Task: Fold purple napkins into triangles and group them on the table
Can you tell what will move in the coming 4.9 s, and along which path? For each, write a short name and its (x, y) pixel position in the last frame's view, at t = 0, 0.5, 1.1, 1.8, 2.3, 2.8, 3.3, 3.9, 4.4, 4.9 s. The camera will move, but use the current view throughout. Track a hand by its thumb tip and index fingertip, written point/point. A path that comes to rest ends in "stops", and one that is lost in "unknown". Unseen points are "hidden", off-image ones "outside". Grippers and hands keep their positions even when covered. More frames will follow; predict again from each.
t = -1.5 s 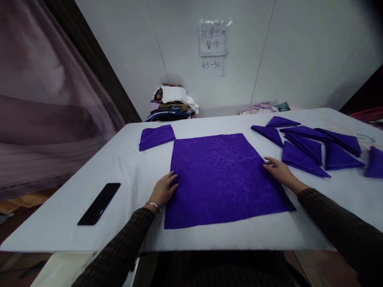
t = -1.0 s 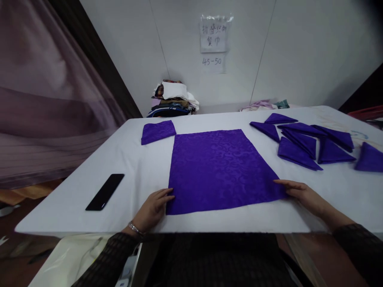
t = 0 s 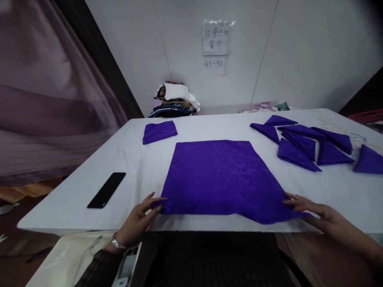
purple patterned cloth napkin: (220, 177) (219, 172) (217, 165) (215, 162) (214, 162) (212, 166) stops
left hand: (161, 208)/(165, 201) (173, 159)/(172, 163) (175, 151)/(175, 157) (176, 150)/(175, 153) (175, 151)/(174, 152) (184, 160)/(184, 156) (195, 172)/(187, 163) (174, 155)/(171, 156) (172, 155)/(171, 157) (178, 154)/(174, 150)
right hand: (300, 216)/(291, 214) (263, 159)/(266, 163) (253, 151)/(256, 158) (252, 151)/(255, 155) (252, 152)/(255, 154) (240, 158)/(237, 151) (228, 185)/(227, 174) (236, 179)/(235, 169) stops

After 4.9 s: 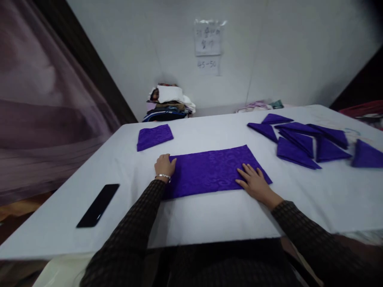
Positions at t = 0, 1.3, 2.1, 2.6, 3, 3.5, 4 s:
left hand: (176, 159)/(172, 155) (222, 201)/(226, 185) (226, 207)/(227, 189) (225, 205)/(226, 187) (223, 204)/(225, 190) (221, 205)/(222, 187) unknown
right hand: (237, 180)/(237, 169) (216, 205)/(215, 181) (229, 203)/(230, 182) (266, 194)/(269, 179) (213, 198)/(214, 175) (238, 194)/(239, 175) (240, 194)/(241, 175)

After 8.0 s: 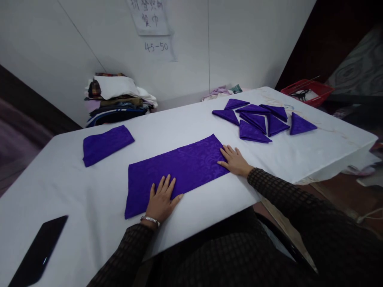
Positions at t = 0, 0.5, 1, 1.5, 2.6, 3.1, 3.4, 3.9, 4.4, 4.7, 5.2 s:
left hand: (179, 194)/(175, 179) (220, 159)/(215, 151) (164, 184)/(153, 177) (139, 198)/(130, 191) (166, 163)/(159, 157) unknown
right hand: (217, 163)/(219, 149) (222, 161)/(221, 151) (223, 162)/(221, 152) (228, 162)/(224, 159) (200, 146)/(204, 138) (189, 150)/(193, 139) (171, 166)/(171, 154) (201, 148)/(207, 139) (205, 165)/(209, 152) (219, 160)/(222, 149) (220, 160)/(223, 149)

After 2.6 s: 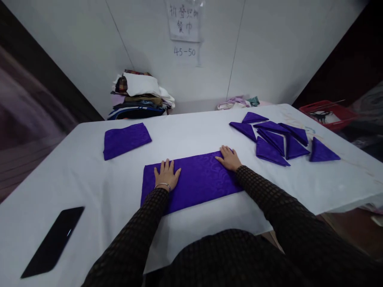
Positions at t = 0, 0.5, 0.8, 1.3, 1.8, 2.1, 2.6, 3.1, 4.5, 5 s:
right hand: (215, 156)/(219, 148) (204, 160)/(209, 149) (185, 172)/(186, 160) (217, 160)/(223, 151) (219, 178)/(223, 165) (233, 175)/(237, 163) (234, 176)/(238, 164) (235, 176)/(237, 164) (235, 178)/(236, 166) (236, 179)/(235, 168)

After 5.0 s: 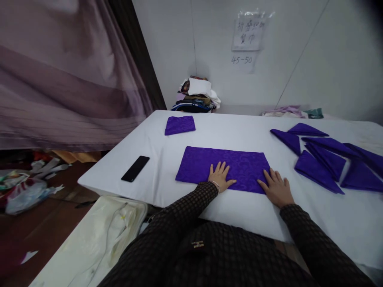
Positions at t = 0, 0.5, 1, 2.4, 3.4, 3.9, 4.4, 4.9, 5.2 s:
left hand: (236, 179)/(229, 166) (180, 171)/(172, 164) unknown
right hand: (260, 181)/(263, 171) (261, 181)/(264, 171) (254, 174)/(260, 165) (254, 156)/(258, 150) (221, 161)/(224, 152) (243, 177)/(249, 166) (257, 179)/(263, 168) (259, 180)/(263, 169) (261, 181)/(262, 171)

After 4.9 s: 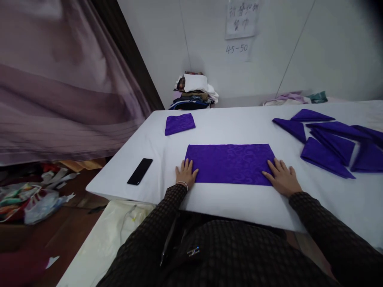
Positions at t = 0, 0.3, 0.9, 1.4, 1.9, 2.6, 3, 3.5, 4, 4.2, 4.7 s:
left hand: (197, 169)/(191, 161) (185, 172)/(181, 165) (185, 172)/(181, 164) (184, 171)/(180, 164) (231, 169)/(227, 159) (206, 162)/(201, 153) unknown
right hand: (265, 172)/(268, 161) (267, 173)/(266, 163) (202, 172)/(206, 160) (270, 172)/(274, 161) (269, 172)/(273, 161) (271, 173)/(273, 162) (248, 162)/(253, 150) (214, 155)/(217, 146) (247, 148)/(251, 141) stops

